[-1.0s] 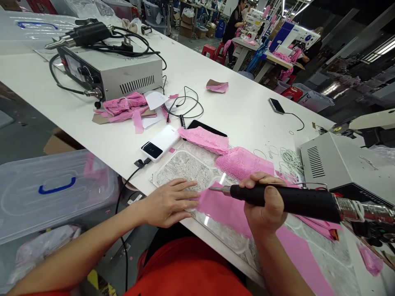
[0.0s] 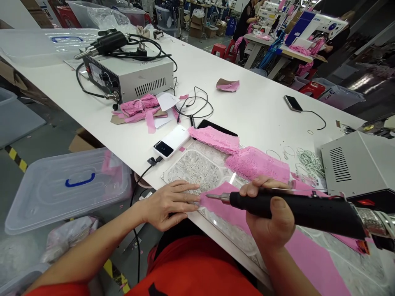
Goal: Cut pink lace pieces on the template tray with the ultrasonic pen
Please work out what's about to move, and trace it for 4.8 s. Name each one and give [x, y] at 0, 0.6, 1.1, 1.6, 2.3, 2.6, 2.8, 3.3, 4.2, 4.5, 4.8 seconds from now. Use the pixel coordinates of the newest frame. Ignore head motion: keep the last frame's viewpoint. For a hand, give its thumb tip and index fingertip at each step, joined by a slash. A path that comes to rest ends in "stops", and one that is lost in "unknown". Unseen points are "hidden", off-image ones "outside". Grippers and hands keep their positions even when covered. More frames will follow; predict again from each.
black ultrasonic pen: [312, 212] [296, 210] outside outside outside outside outside outside outside outside outside
left hand: [186, 214]/[202, 212] [187, 214]/[203, 210] [215, 217]/[233, 220] [293, 256]/[299, 248] [286, 259]/[296, 254] [289, 265]/[298, 258] [288, 266]/[297, 259] [288, 268]/[299, 262] [284, 272]/[296, 264] stops
right hand: [272, 196]/[266, 188] [256, 195]/[253, 190] outside outside outside outside outside outside outside outside outside

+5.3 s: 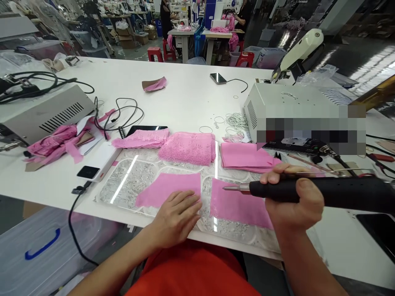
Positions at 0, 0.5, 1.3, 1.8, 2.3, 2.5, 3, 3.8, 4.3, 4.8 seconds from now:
black ultrasonic pen: [333, 192] [329, 187] [317, 186] [337, 193] [382, 205] [381, 209] [364, 203] [386, 221] outside outside
left hand: [198, 214]/[206, 206] [214, 207]/[217, 193] [217, 207]/[221, 192] [216, 205]/[221, 192] [214, 204]/[221, 191] [212, 204]/[221, 191] stops
right hand: [298, 179]/[288, 173] [288, 174]/[283, 170] [285, 171]/[282, 169] [306, 177]/[301, 174] [338, 182]/[331, 178] [343, 185]/[335, 182] [339, 183]/[333, 182] [354, 197]/[345, 193] [388, 215]/[373, 207] outside/[385, 218]

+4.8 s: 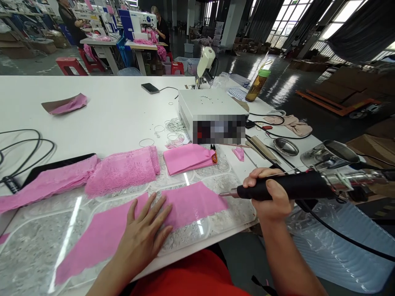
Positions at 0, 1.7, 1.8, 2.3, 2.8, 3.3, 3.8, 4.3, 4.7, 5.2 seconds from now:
black ultrasonic pen: [296, 186] [216, 247] stops
pink lined lace panel: [99, 237] [99, 237] [99, 237] [104, 255] [99, 259] [45, 170] hidden hidden hidden hidden
pink lined lace panel: [190, 203] [139, 223] [130, 230] [116, 240] [112, 245] [52, 165] [53, 191] [40, 195] stops
pink lace piece: hidden hidden hidden hidden hidden hidden hidden [130, 172] [129, 173] [124, 182]
left hand: [166, 224]/[172, 205] [97, 224]/[100, 222] [79, 243]/[82, 242] [53, 285]/[61, 281] [49, 291]/[62, 286] outside [26, 211]/[39, 207] [100, 191]/[100, 194] [99, 195]/[102, 197] [82, 202]/[87, 209]
right hand: [267, 181]/[261, 179] [195, 239]/[194, 231] [172, 241]/[170, 233] [148, 243]/[141, 241] [136, 242]/[147, 243] [55, 155]/[69, 156] [110, 173]/[112, 174] [144, 186]/[140, 183] [142, 180]/[143, 184] [144, 190]/[143, 195]

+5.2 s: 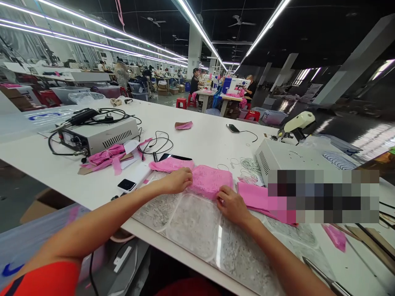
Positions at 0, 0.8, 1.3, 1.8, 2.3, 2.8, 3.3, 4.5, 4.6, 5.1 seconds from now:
pink lace piece: [207, 183] [193, 219] stops
pink lace piece: hidden [209, 181] [211, 180] [210, 179] [211, 177] [211, 177] [213, 178] [254, 233] [255, 235] [259, 237]
left hand: [190, 181]/[189, 186] [171, 206]/[168, 210] [193, 182]/[191, 183] [192, 175]/[189, 182] [190, 177]/[189, 182] [189, 178]/[187, 182] [194, 177]/[193, 180] [231, 235]/[228, 236] [230, 237]/[229, 239] [247, 197]/[248, 198]
right hand: [219, 198]/[217, 202] [215, 245]/[217, 254] [220, 186]/[219, 184] [222, 185]/[218, 185] [197, 181]/[196, 185] [199, 182]/[197, 185] [196, 180]/[194, 178] [288, 251]/[282, 245] [292, 259]/[286, 254] [295, 228]/[295, 229]

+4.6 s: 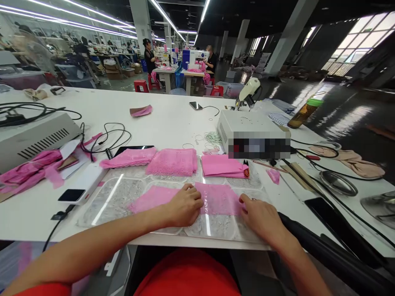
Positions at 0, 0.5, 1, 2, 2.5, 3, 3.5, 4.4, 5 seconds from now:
plain pink fabric piece: hidden [226, 166] [221, 164] [219, 198] [221, 198] [219, 197] [218, 194] [218, 190] [169, 197]
plain pink fabric piece: hidden hidden [221, 166] [219, 200] [220, 200] [219, 198] [217, 196] [221, 203] [221, 203]
left hand: [196, 209]/[196, 211] [209, 170]/[210, 170] [209, 163]/[206, 164] [202, 198]/[199, 207] [202, 200]/[198, 206] [236, 214]/[234, 206] [237, 209]/[237, 213] [230, 184]/[230, 188] [155, 190]/[155, 181]
right hand: [245, 207]/[241, 204] [245, 183]/[245, 184] [225, 169]/[225, 164] [244, 209]/[237, 208] [253, 210]/[248, 209] [253, 209]/[250, 211] [254, 209]/[251, 211] [240, 210]/[240, 209] [186, 207]/[183, 213]

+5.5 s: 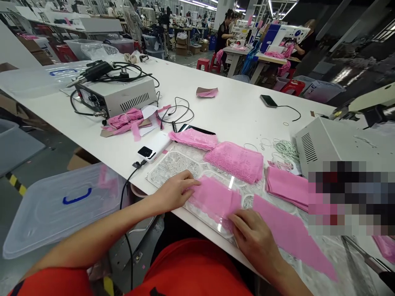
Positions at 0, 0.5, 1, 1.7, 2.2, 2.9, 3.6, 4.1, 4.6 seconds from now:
black ultrasonic pen: [384, 278] [384, 278] [384, 278] [384, 278] [384, 278] [384, 278] outside hidden hidden
plain pink fabric piece: [215, 197] [215, 197] [214, 196] [213, 198] [213, 200] [196, 188] stops
left hand: [192, 189]/[201, 187] [189, 187]/[189, 188] [187, 184]/[189, 186] [182, 182]/[182, 186] [194, 197]/[202, 194] [236, 215]/[248, 218] [294, 240]/[322, 250] [297, 243]/[318, 248] [295, 242]/[314, 247]
right hand: [237, 220]/[228, 220] [236, 220]/[227, 218] [235, 218]/[229, 220] [237, 219]/[228, 219] [235, 224]/[227, 223] [330, 266]/[323, 254] unknown

